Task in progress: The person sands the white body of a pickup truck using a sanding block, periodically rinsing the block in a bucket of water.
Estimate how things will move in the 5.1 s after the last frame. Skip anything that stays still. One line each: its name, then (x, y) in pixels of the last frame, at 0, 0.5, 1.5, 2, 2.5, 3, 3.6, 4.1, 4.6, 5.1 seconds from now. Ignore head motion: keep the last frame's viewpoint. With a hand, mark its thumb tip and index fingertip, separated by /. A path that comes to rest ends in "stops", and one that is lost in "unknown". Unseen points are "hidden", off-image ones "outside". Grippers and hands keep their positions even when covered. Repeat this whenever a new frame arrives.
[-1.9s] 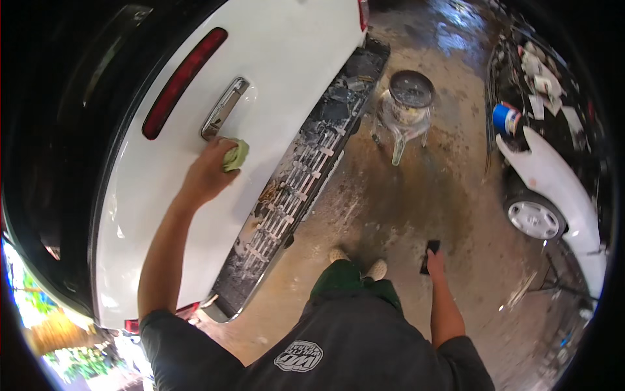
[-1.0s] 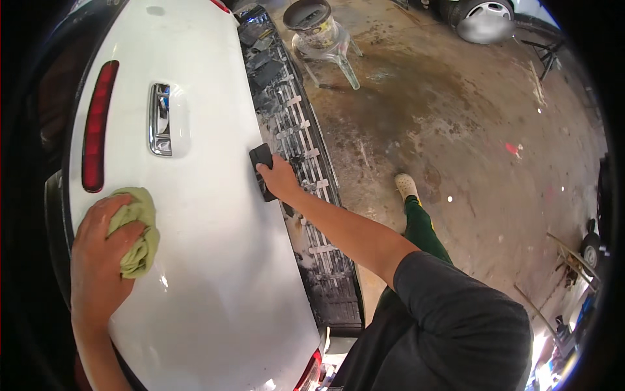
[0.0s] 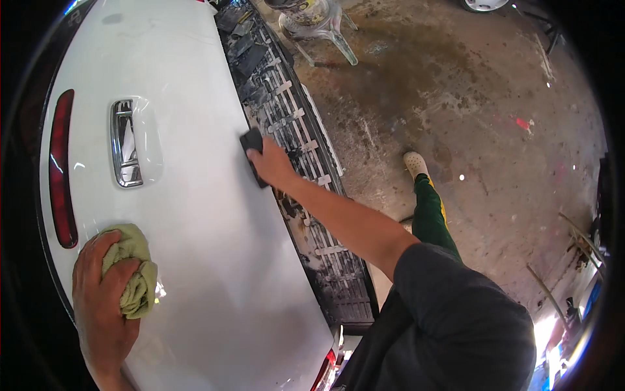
light green cloth: (130, 271) (135, 276) (134, 282) (136, 279) (137, 273) (140, 272) (143, 285) (146, 280) (147, 274) (148, 273)
black sanding block with sandpaper: (256, 157) (253, 172) (266, 239) (262, 223) (262, 174) (254, 155) (247, 212) (248, 171) (257, 148) (252, 154)
left hand: (137, 294)/(130, 271) (140, 298)/(132, 277) (140, 308)/(140, 271) (141, 306)/(140, 268) (143, 300)/(140, 267) (145, 304)/(142, 271) (147, 317)/(146, 286) (149, 316)/(149, 280) (150, 309)/(151, 271) (150, 308)/(150, 267)
right hand: (250, 152)/(260, 150) (247, 166)/(258, 161) (255, 228)/(266, 221) (256, 219)/(267, 210) (256, 169)/(266, 164) (246, 150)/(258, 149) (238, 206)/(249, 202) (239, 165)/(251, 163) (248, 140)/(259, 138) (243, 148)/(254, 145)

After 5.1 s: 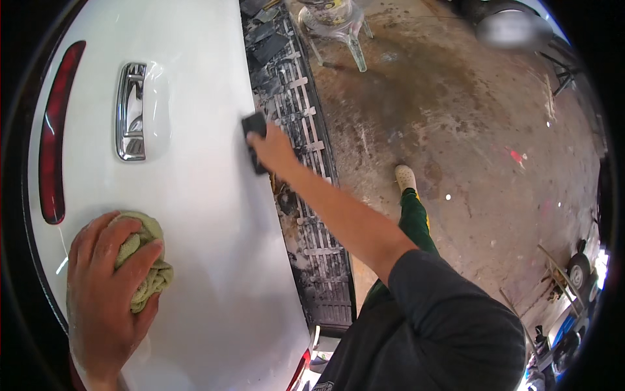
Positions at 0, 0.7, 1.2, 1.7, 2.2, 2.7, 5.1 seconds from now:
light green cloth: (143, 259) (142, 261) (143, 265) (145, 270) (146, 266) (147, 268) (148, 272)
black sanding block with sandpaper: (258, 143) (257, 153) (266, 156) (264, 156) (269, 162) (266, 151) (267, 193)
left hand: (141, 299)/(147, 254) (140, 299)/(146, 254) (147, 297)/(152, 274) (143, 302)/(149, 280) (138, 299)/(147, 276) (142, 302)/(151, 276) (148, 305)/(152, 283)
right hand: (250, 136)/(261, 135) (250, 146)/(262, 145) (261, 149)/(271, 145) (258, 150)/(270, 148) (264, 155)/(275, 151) (261, 143)/(271, 140) (262, 199)/(273, 191)

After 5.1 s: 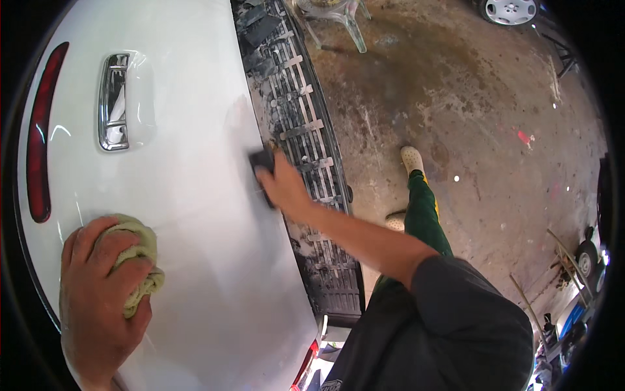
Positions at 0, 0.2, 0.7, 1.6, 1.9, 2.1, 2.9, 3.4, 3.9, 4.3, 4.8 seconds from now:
light green cloth: (135, 263) (134, 267) (133, 266) (135, 261) (135, 262) (135, 265) (137, 259) (118, 254) (111, 244) (113, 243) (116, 243)
black sanding block with sandpaper: (266, 178) (263, 202) (257, 190) (253, 172) (258, 169) (255, 195) (265, 169) (256, 148) (256, 133) (265, 138) (259, 137)
left hand: (136, 299)/(137, 274) (133, 299)/(135, 273) (134, 299)/(137, 273) (140, 296)/(140, 268) (135, 297)/(140, 266) (135, 299)/(139, 268) (135, 294)/(140, 261) (121, 292)/(124, 260) (113, 274)/(110, 238) (113, 278)/(113, 240) (114, 277)/(116, 240)
right hand: (260, 184)/(272, 176) (262, 201)/(273, 193) (253, 185)/(265, 179) (247, 170)/(261, 166) (252, 164)/(266, 159) (249, 191)/(263, 187) (257, 168)/(270, 164) (248, 150)/(261, 146) (249, 134)/(262, 130) (256, 145)/(267, 138) (252, 140)/(263, 134)

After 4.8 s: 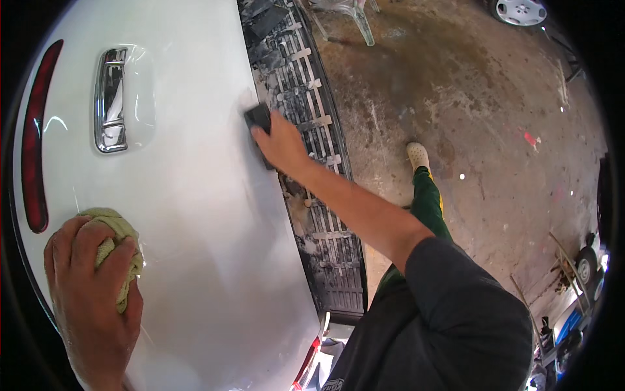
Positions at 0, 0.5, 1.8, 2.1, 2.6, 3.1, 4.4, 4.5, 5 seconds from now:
light green cloth: (117, 254) (116, 257) (118, 264) (120, 254) (121, 263) (119, 268) (122, 256) (126, 248) (302, 182)
black sanding block with sandpaper: (262, 135) (264, 143) (252, 206) (251, 122) (243, 164) (243, 173) (258, 198) (276, 238) (383, 199)
left hand: (117, 288)/(117, 252) (117, 289)/(117, 253) (124, 295)/(123, 260) (124, 289)/(123, 253) (125, 294)/(126, 258) (125, 292)/(126, 260) (123, 285)/(123, 252) (124, 273)/(127, 241) (308, 200)/(305, 170)
right hand: (255, 138)/(266, 131) (258, 142)/(268, 133) (243, 188)/(256, 180) (240, 123)/(254, 119) (238, 149)/(251, 144) (241, 152)/(256, 148) (256, 201)/(268, 192) (271, 238)/(282, 229) (379, 181)/(355, 172)

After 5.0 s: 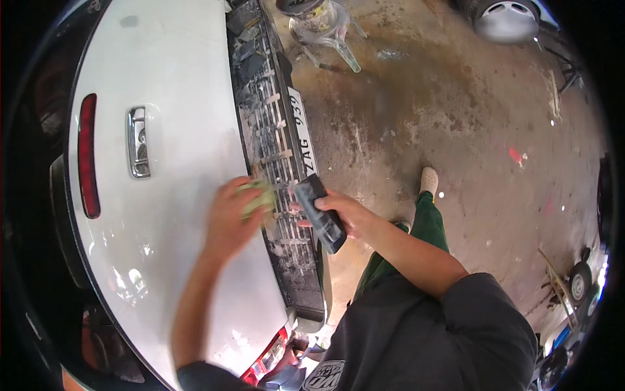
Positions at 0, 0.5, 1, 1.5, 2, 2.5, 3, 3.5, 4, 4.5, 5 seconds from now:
light green cloth: (258, 198) (464, 176) (476, 279) (467, 287) (461, 296) (478, 266) (494, 171) (405, 57) (314, 19) outside (317, 18)
black sanding block with sandpaper: (320, 213) (479, 184) (486, 283) (476, 289) (470, 296) (488, 269) (506, 173) (430, 60) outside outside (320, 7)
left hand: (260, 211)/(260, 191) (245, 163)/(226, 141) (249, 180)/(234, 155) (263, 227)/(245, 204) (259, 223)/(241, 201) (254, 183)/(236, 160) (272, 241)/(249, 220) (340, 143)/(323, 135) (312, 20)/(317, 19) (303, 3)/(297, 7) (330, 17)/(325, 21)
right hand: (314, 200)/(303, 193) (480, 174)/(473, 173) (491, 274)/(487, 274) (481, 283)/(476, 280) (475, 290)/(471, 288) (492, 262)/(488, 261) (507, 163)/(501, 161) (424, 45)/(417, 46) outside outside (315, 6)/(320, 6)

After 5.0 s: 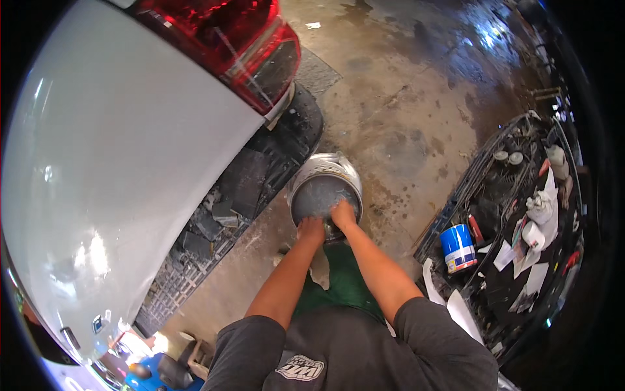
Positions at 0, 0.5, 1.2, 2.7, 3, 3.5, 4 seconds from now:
light green cloth: (314, 221) (316, 226) (318, 234) stops
black sanding block with sandpaper: (337, 208) (317, 248) (224, 332) (238, 337) (229, 338) (232, 333) (233, 333)
left hand: (322, 232)/(320, 219) (296, 251)/(308, 242) (219, 332)/(223, 326) (225, 339)/(225, 330) (227, 334)/(237, 327) (231, 330)/(248, 326) (233, 331)/(247, 324)
right hand: (334, 206)/(341, 202) (326, 239)/(323, 232) (233, 342)/(215, 327) (236, 336)/(231, 326) (237, 348)/(214, 346) (242, 343)/(215, 342) (242, 341)/(218, 340)

